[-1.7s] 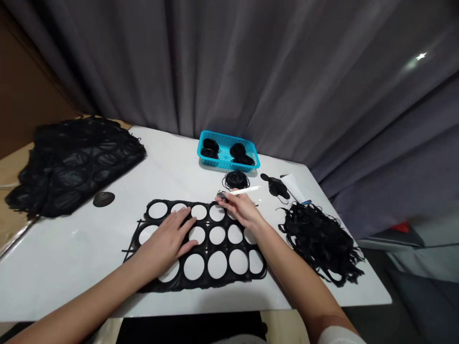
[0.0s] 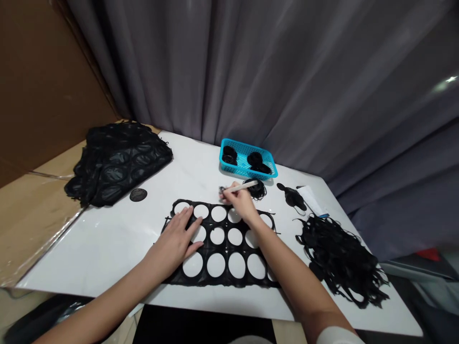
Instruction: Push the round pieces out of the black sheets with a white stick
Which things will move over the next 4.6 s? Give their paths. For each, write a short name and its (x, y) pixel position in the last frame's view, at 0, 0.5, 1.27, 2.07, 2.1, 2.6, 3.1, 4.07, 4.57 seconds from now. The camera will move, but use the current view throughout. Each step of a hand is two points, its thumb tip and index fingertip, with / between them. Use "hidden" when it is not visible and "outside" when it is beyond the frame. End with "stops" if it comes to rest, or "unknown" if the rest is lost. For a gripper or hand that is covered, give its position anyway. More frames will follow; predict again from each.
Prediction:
white stick: (240, 187) (215, 209) (216, 213) (227, 185) (227, 184) (194, 202) (194, 207) (191, 220) (189, 228)
bunch of thin black rings: (223, 194) (200, 211) (200, 212) (202, 196) (203, 195) (187, 203) (187, 204) (180, 216) (176, 223)
left hand: (203, 241)/(203, 219) (196, 244)/(198, 224) (196, 243)/(199, 223) (186, 241)/(184, 220) (184, 241)/(182, 220) (180, 241)/(179, 222) (180, 240)/(179, 222) (171, 269)/(175, 251) (170, 268)/(175, 250)
right hand: (224, 191)/(229, 194) (200, 217)/(206, 220) (200, 219)/(205, 224) unknown

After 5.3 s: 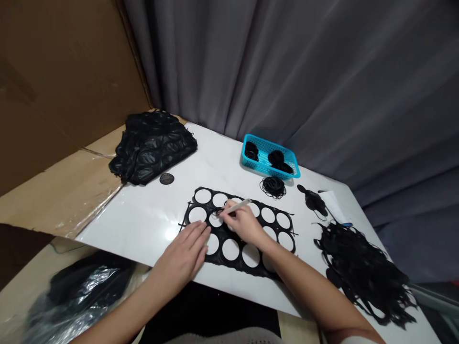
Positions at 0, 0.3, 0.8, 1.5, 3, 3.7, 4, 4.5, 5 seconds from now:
white stick: (235, 207) (234, 217) (231, 222) (261, 209) (336, 219) (379, 217) (299, 170) (289, 166) (255, 219)
bunch of thin black rings: (219, 212) (215, 218) (214, 220) (245, 209) (299, 216) (333, 214) (279, 179) hidden hidden
left hand: (205, 246)/(210, 230) (211, 250)/(214, 233) (209, 249)/(213, 234) (224, 247)/(227, 231) (229, 251)/(233, 234) (232, 237)/(229, 232) (229, 243)/(230, 232) (229, 249)/(233, 234) (230, 250)/(234, 234)
right hand: (223, 211)/(228, 215) (217, 225)/(224, 228) (216, 228)/(222, 233) (246, 210)/(251, 217) (309, 214)/(315, 223) (347, 209)/(352, 216) (288, 175)/(293, 177) (275, 174)/(280, 175) (239, 227)/(243, 230)

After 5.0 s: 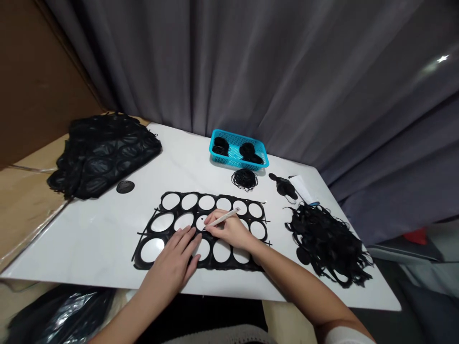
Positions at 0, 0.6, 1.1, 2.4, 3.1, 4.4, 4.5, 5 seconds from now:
white stick: (222, 218) (222, 223) (238, 171) (222, 221) (218, 229) (267, 197) (261, 198) (241, 222)
bunch of thin black rings: hidden hidden hidden hidden hidden (246, 204) (242, 204) (223, 220)
left hand: (199, 254)/(203, 236) (197, 253)/(203, 236) (194, 252)/(203, 237) (196, 253)/(204, 236) (196, 254)/(205, 236) (217, 257)/(223, 237) stops
right hand: (206, 229)/(210, 232) (206, 230)/(209, 235) (230, 172)/(228, 176) (206, 230)/(210, 234) (204, 234)/(206, 238) (249, 196)/(255, 201) (246, 199)/(251, 204) (225, 227)/(228, 231)

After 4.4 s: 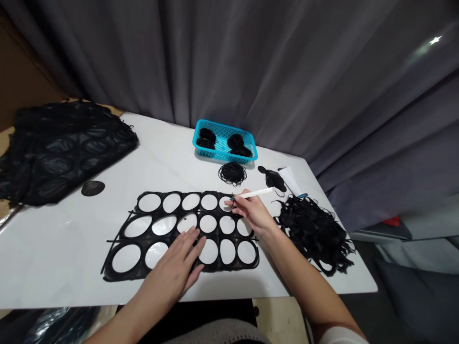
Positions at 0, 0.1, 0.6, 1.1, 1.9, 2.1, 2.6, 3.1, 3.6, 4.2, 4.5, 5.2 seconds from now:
white stick: (253, 194) (246, 196) (226, 222) (217, 248) (258, 211) (246, 225) (247, 229) (303, 234) (313, 241) (287, 240) (273, 246) (274, 254)
bunch of thin black rings: (231, 203) (226, 204) (207, 222) (206, 224) (238, 220) (230, 221) (231, 221) (271, 226) (281, 229) (263, 239) (264, 240) (258, 243)
left hand: (200, 261)/(207, 240) (200, 262)/(207, 241) (199, 263)/(206, 240) (199, 263)/(208, 239) (218, 259)/(227, 241) (217, 260)/(227, 241) (218, 260)/(228, 241) (236, 264)/(250, 256) (256, 261)/(268, 265) (212, 282)/(223, 266) (221, 282)/(231, 269) (237, 283)/(248, 262)
right hand: (234, 195)/(241, 199) (230, 198)/(236, 202) (209, 229)/(212, 233) (212, 230)/(207, 232) (240, 216)/(245, 220) (229, 230)/(231, 234) (232, 228)/(233, 233) (279, 226)/(281, 231) (289, 230)/(289, 235) (263, 236)/(263, 239) (254, 248)/(255, 251) (255, 255)/(255, 261)

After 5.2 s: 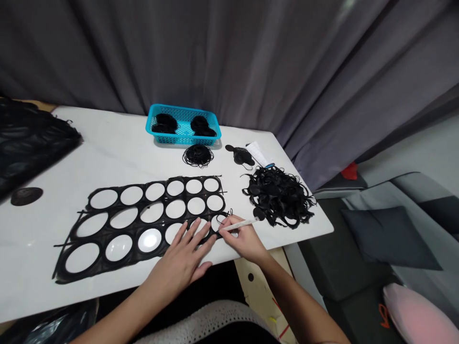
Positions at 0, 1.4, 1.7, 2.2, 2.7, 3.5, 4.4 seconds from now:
white stick: (240, 225) (247, 214) (223, 230) (224, 230) (208, 231) (170, 246) (145, 221)
bunch of thin black rings: (224, 218) (225, 213) (206, 225) (203, 227) (186, 234) (150, 247) (126, 237)
left hand: (209, 258)/(217, 238) (199, 261)/(205, 241) (191, 266)/(199, 245) (189, 283)/(204, 259) (147, 293)/(164, 268) (139, 302)/(154, 279) (108, 309)/(113, 281)
right hand: (222, 230)/(222, 234) (222, 218)/(227, 222) (204, 236)/(206, 241) (202, 235)/(204, 240) (184, 240)/(188, 244) (149, 261)/(151, 267) (117, 243)/(138, 238)

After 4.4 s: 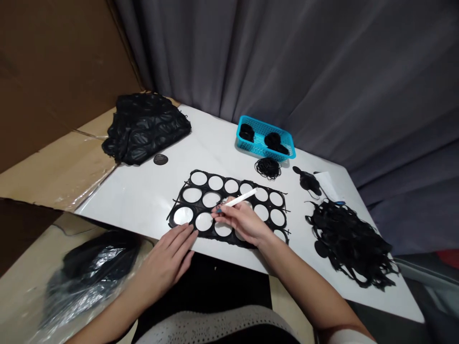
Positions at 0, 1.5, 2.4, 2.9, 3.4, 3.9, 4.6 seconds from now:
white stick: (237, 200) (246, 166) (198, 212) (199, 211) (291, 168) (278, 149) (298, 193)
bunch of thin black rings: (222, 205) (225, 172) (185, 210) (189, 199) (265, 177) (268, 159) hidden
left hand: (191, 252)/(200, 233) (188, 253)/(199, 238) (172, 248)/(181, 232) (170, 248)/(179, 233) (176, 198)/(176, 190) (195, 164)/(191, 167) (254, 195)/(255, 189)
right hand: (219, 207)/(226, 211) (224, 169)/(229, 174) (180, 224)/(185, 228) (197, 204)/(194, 209) (270, 169)/(276, 174) (269, 155)/(271, 157) (280, 194)/(280, 198)

